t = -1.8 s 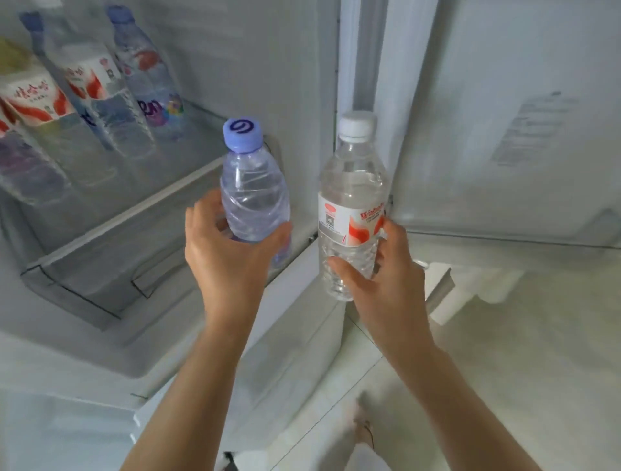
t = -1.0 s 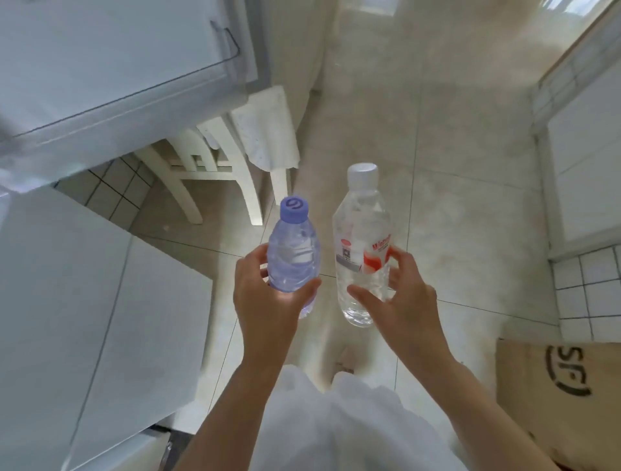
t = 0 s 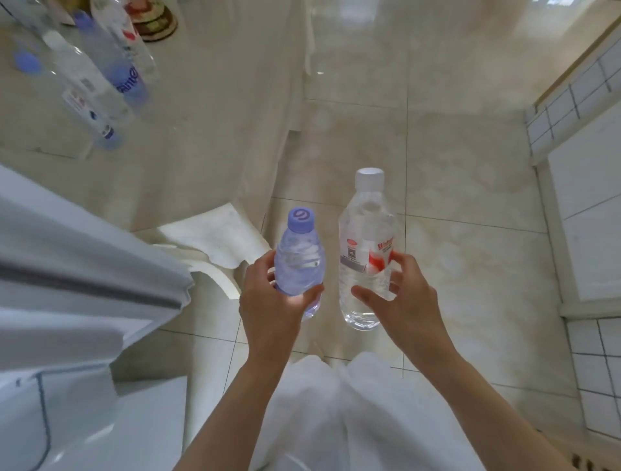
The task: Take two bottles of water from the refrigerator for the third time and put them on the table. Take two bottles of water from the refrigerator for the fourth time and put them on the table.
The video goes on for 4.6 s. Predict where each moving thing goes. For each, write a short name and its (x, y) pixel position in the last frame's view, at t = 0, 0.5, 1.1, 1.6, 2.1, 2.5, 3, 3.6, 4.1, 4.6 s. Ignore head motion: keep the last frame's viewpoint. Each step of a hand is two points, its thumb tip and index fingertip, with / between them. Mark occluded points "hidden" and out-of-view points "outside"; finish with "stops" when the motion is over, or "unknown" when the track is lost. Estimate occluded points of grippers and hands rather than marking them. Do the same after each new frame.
purple-capped water bottle: (300, 260) (282, 132) (220, 77) (155, 57) (139, 58) (148, 66) stops
clear water bottle with red and white label: (367, 251) (340, 102) (271, 16) (177, 7) (146, 13) (156, 32) stops
left hand: (323, 287)/(284, 254) (308, 144)/(272, 130) (244, 76)/(208, 80) (174, 47)/(147, 60) (156, 50)/(131, 54) (162, 56)/(137, 66) (163, 59)/(132, 61) (161, 68)/(136, 71) (242, 68)/(238, 66) (356, 131)/(351, 123)
right hand: (353, 289)/(380, 251) (337, 143)/(353, 111) (274, 54)/(283, 28) (194, 43)/(191, 12) (160, 44)/(154, 15) (169, 62)/(161, 37) (166, 58)/(155, 31) (185, 58)/(177, 43) (240, 51)/(228, 53) (331, 101)/(314, 112)

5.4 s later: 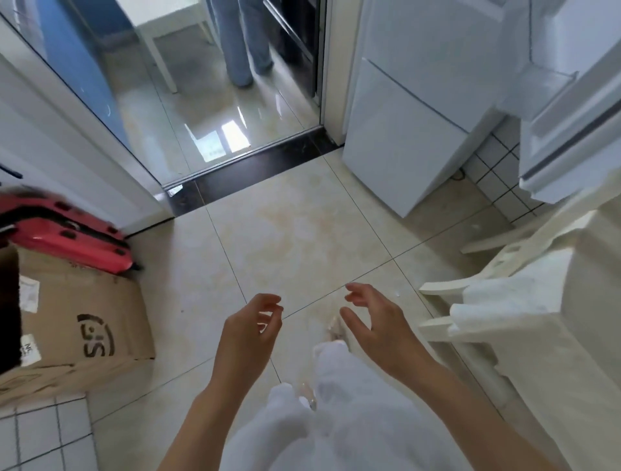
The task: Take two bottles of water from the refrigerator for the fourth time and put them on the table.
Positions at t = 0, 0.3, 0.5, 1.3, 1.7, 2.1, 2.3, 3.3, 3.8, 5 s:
left hand: (277, 313)/(283, 305) (294, 216)/(298, 208) (300, 155)/(304, 150) outside outside outside outside outside outside outside
right hand: (342, 307)/(344, 284) (333, 213)/(333, 197) (335, 154)/(336, 143) (376, 3)/outside outside outside outside outside outside outside

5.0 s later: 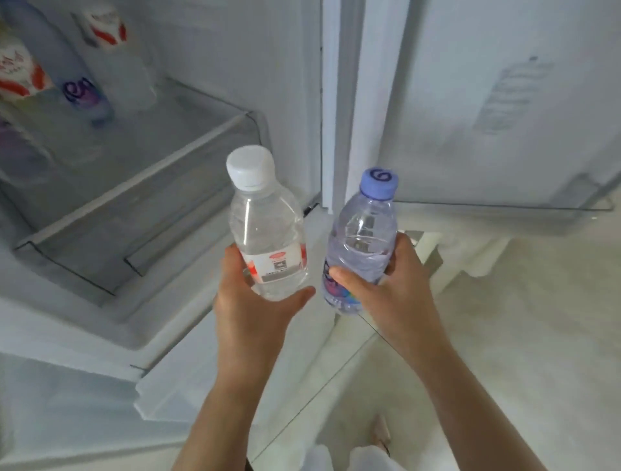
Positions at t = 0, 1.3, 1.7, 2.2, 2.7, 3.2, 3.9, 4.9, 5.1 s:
clear water bottle with red and white label: (269, 233) outside outside outside (607, 126) (512, 111) (476, 122) (477, 121) (481, 117)
purple-capped water bottle with colorful label: (361, 241) outside outside outside outside (542, 106) (495, 104) (488, 121) (488, 120)
left hand: (315, 297)/(270, 250) outside outside outside outside/(609, 127) (533, 125)/(511, 115) (486, 129)/(465, 127) stops
right hand: (333, 271)/(362, 240) outside outside outside outside (550, 111)/(545, 110) (492, 116)/(499, 95) (490, 130)/(488, 118) (499, 129)/(497, 120)

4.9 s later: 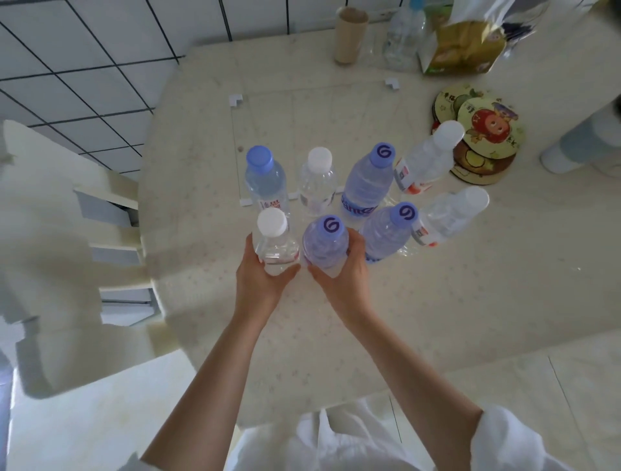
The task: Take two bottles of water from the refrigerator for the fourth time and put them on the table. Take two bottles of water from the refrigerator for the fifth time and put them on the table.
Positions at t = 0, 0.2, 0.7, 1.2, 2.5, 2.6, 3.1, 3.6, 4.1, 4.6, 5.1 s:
left hand: (301, 264)/(270, 234) (284, 272)/(255, 244) (293, 397)/(299, 384) outside outside outside outside outside unknown
right hand: (306, 265)/(339, 234) (322, 274)/(351, 247) (356, 380)/(361, 348) outside outside outside outside outside unknown

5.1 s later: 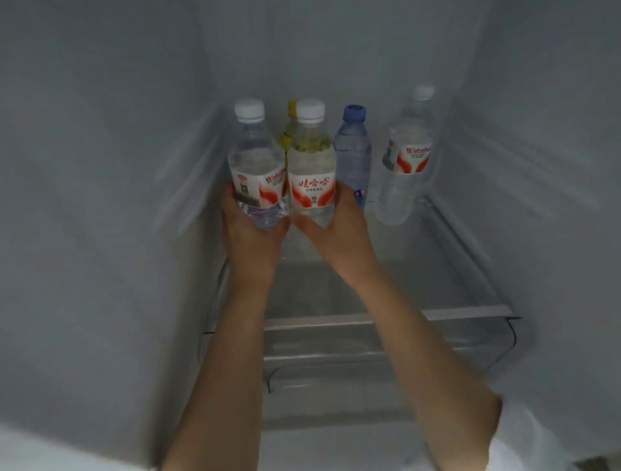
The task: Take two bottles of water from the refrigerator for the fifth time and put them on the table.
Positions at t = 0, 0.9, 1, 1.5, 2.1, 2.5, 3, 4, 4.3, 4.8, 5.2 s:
clear water bottle with red and white label: (258, 175) (263, 218) (269, 239) (297, 409) outside hidden hidden hidden hidden hidden outside
clear water bottle with red and white label: (311, 175) (385, 221) (398, 240) (467, 429) outside hidden hidden hidden hidden hidden outside
left hand: (297, 209)/(249, 182) (314, 265)/(239, 228) (324, 293)/(242, 252) outside/(270, 432) outside unknown
right hand: (287, 213)/(317, 183) (345, 266)/(386, 216) (356, 294)/(400, 240) outside/(476, 451) outside unknown

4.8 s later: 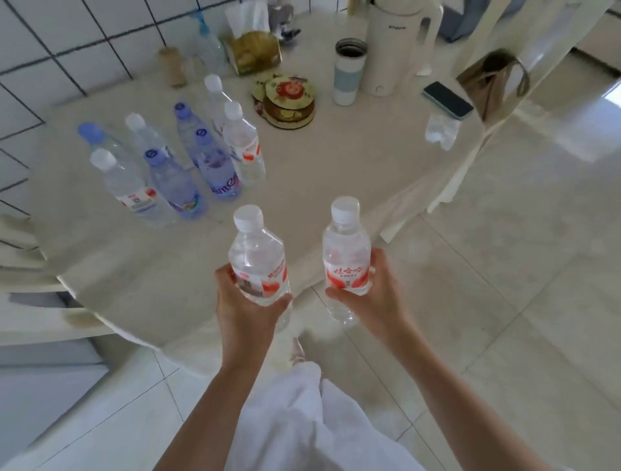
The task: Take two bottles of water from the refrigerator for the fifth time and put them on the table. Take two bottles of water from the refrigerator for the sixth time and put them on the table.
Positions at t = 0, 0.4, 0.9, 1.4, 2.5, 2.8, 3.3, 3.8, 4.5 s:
clear water bottle with red and white label: (259, 262) (223, 192) (214, 179) (238, 192) (236, 190) (236, 190) (236, 190) hidden hidden
clear water bottle with red and white label: (345, 260) (296, 189) (271, 168) (273, 175) (267, 180) (267, 180) (267, 180) hidden hidden
left hand: (293, 297)/(247, 270) (257, 217)/(216, 201) (244, 187)/(205, 189) (257, 192)/(224, 203) (261, 222)/(240, 220) (273, 265)/(259, 263) outside outside outside
right hand: (325, 291)/(353, 253) (282, 209)/(299, 179) (261, 186)/(270, 154) (266, 191)/(270, 159) (297, 200)/(289, 179) (299, 236)/(283, 225) outside/(276, 468) outside outside

